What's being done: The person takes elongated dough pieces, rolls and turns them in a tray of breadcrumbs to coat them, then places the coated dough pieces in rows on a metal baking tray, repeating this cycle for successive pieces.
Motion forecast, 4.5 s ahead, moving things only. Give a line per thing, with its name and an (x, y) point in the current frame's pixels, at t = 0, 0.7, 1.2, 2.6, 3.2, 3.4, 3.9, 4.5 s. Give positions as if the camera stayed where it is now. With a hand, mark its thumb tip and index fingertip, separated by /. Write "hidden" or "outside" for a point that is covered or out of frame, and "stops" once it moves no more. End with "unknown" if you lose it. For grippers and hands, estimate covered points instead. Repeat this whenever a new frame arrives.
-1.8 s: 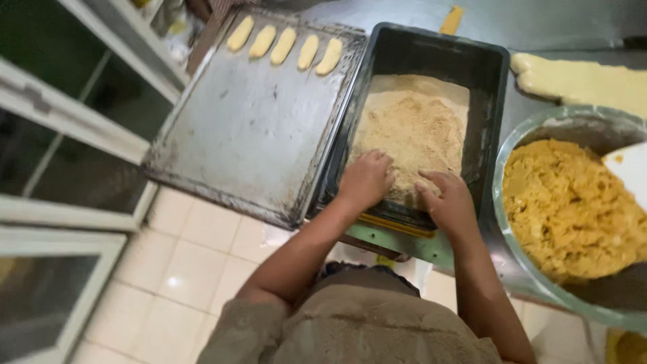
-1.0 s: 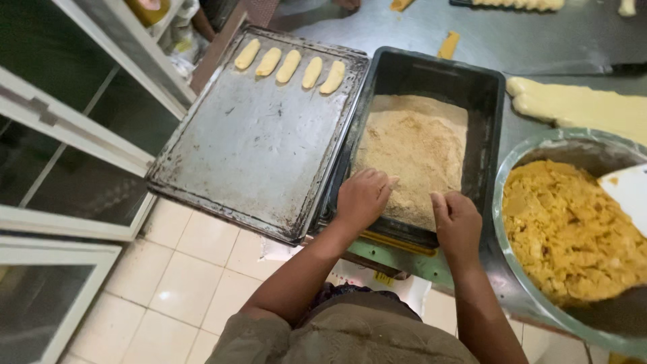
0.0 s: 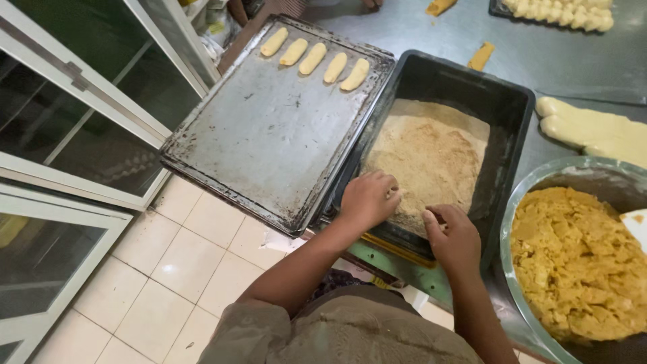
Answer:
left hand: (400, 193)/(392, 189) (404, 196)/(392, 189) (402, 197)/(392, 189) (397, 198)/(392, 189) (423, 146)/(420, 135) (414, 146)/(414, 137) (397, 164)/(403, 160) (404, 170)/(406, 170)
right hand: (426, 214)/(429, 209) (426, 215)/(429, 211) (427, 216)/(429, 212) (439, 217)/(440, 209) (420, 190)/(425, 178) (413, 162)/(415, 145) (412, 160)/(415, 152) (430, 163)/(427, 153)

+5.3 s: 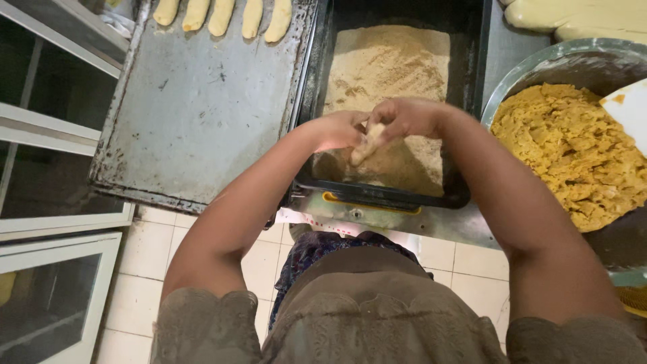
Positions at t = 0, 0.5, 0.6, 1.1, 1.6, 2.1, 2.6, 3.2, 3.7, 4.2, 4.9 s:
elongated pale dough piece: (367, 144) (369, 100) (368, 98) (363, 100) (388, 110) (296, 80) (197, 48) (136, 53) (132, 54) (139, 58) (146, 68)
left hand: (363, 145)/(380, 123) (373, 130)/(382, 98) (364, 132)/(376, 88) (364, 98)/(370, 86) (380, 119)/(391, 88) (365, 146)/(366, 141) (203, 103)/(203, 89) (142, 93)/(137, 71) (148, 93)/(151, 76) (151, 96)/(154, 75) (160, 107)/(158, 85)
right hand: (376, 142)/(369, 129) (388, 70)/(377, 69) (393, 102)/(378, 88) (395, 114)/(390, 104) (400, 122)/(381, 69) (429, 118)/(424, 104) (211, 47)/(205, 36) (169, 61)/(153, 54) (166, 80)/(144, 54) (176, 72)/(152, 50) (172, 77)/(148, 52)

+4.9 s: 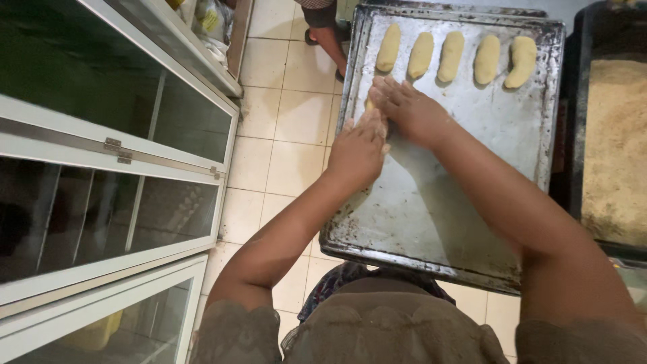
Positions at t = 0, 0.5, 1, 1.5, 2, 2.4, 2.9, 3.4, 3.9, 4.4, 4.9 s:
elongated pale dough piece: (374, 107) (388, 101) stops
elongated pale dough piece: hidden hidden hidden hidden hidden hidden hidden (610, 153) (598, 149) (611, 149) outside
left hand: (386, 148)/(381, 124) (382, 122)/(382, 84) outside outside/(640, 204) (646, 209)/(630, 209) (639, 209)/(623, 206) (616, 127)/(609, 126) (611, 168)/(620, 156) (574, 159)/(573, 145) (589, 164)/(596, 151) outside
right hand: (391, 115)/(372, 90) (563, 98)/(538, 71) outside outside outside outside (616, 170)/(607, 162) (610, 183)/(607, 168) (612, 172)/(600, 145) (618, 178)/(599, 159) outside

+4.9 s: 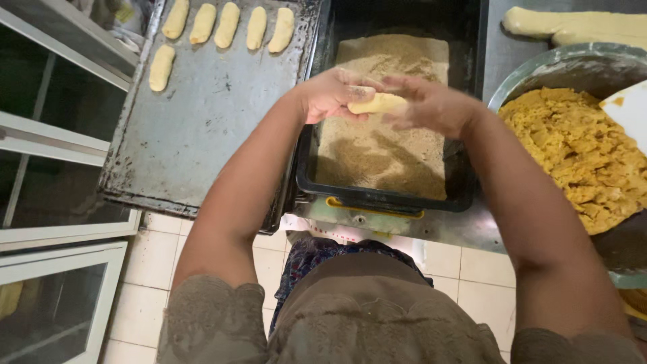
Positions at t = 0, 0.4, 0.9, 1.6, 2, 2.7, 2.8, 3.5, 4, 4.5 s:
elongated pale dough piece: (377, 103) (394, 110) (397, 117) (392, 118) (232, 66) (182, 69) (182, 70) (187, 75) (176, 70) (176, 73)
left hand: (373, 93)/(384, 91) (370, 94)/(385, 104) (384, 134)/(390, 112) (393, 124)/(397, 111) (249, 93)/(236, 61) (195, 110)/(196, 96) (198, 109)/(200, 87) (203, 111)/(204, 90) (211, 120)/(203, 91) (208, 119)/(206, 94)
right hand: (398, 117)/(385, 82) (408, 120)/(394, 100) (420, 120)/(408, 81) (406, 111)/(398, 98) (240, 43)/(240, 39) (204, 70)/(199, 58) (202, 63)/(193, 49) (229, 95)/(199, 71) (209, 88)/(186, 58) (201, 92)/(189, 65)

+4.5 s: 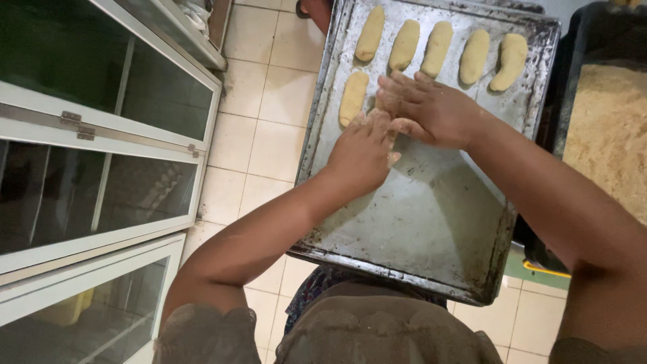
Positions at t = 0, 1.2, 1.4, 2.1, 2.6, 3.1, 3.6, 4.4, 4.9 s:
elongated pale dough piece: (382, 106) (387, 121) (387, 111) stops
elongated pale dough piece: hidden hidden hidden hidden hidden (598, 170) (579, 154) (556, 197) (556, 193)
left hand: (395, 157)/(389, 124) (385, 165)/(390, 137) (379, 164)/(392, 131) (375, 163)/(384, 132) (390, 157)/(396, 129) (393, 166)/(399, 125) (534, 198)/(539, 180) (535, 194)/(531, 198) (523, 193)/(516, 188)
right hand: (396, 126)/(382, 91) (404, 110)/(375, 107) (405, 92)/(373, 88) (413, 90)/(379, 82) (403, 99)/(379, 89) (405, 120)/(384, 86) (565, 191)/(577, 158) (567, 229)/(572, 213) (575, 195)/(568, 192)

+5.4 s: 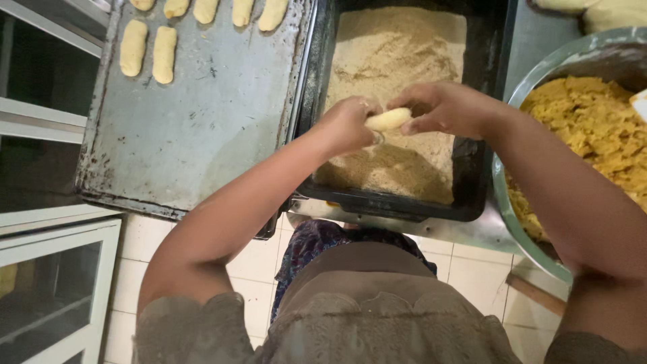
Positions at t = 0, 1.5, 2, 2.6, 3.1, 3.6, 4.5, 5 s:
elongated pale dough piece: (388, 119) (386, 120) (369, 144) (387, 145) (381, 59) (217, 63) (229, 71) (228, 74)
left hand: (379, 141)/(382, 121) (377, 143)/(380, 95) (350, 153)/(363, 115) (358, 143)/(382, 131) (276, 157)/(281, 138) (213, 120)/(218, 95) (238, 116)/(234, 85) (237, 122)/(233, 93)
right hand: (405, 133)/(390, 111) (411, 107)/(397, 92) (389, 129)/(374, 126) (402, 148)/(398, 138) (373, 82)/(371, 55) (219, 48)/(221, 40) (248, 82)/(220, 54) (265, 73)/(217, 46)

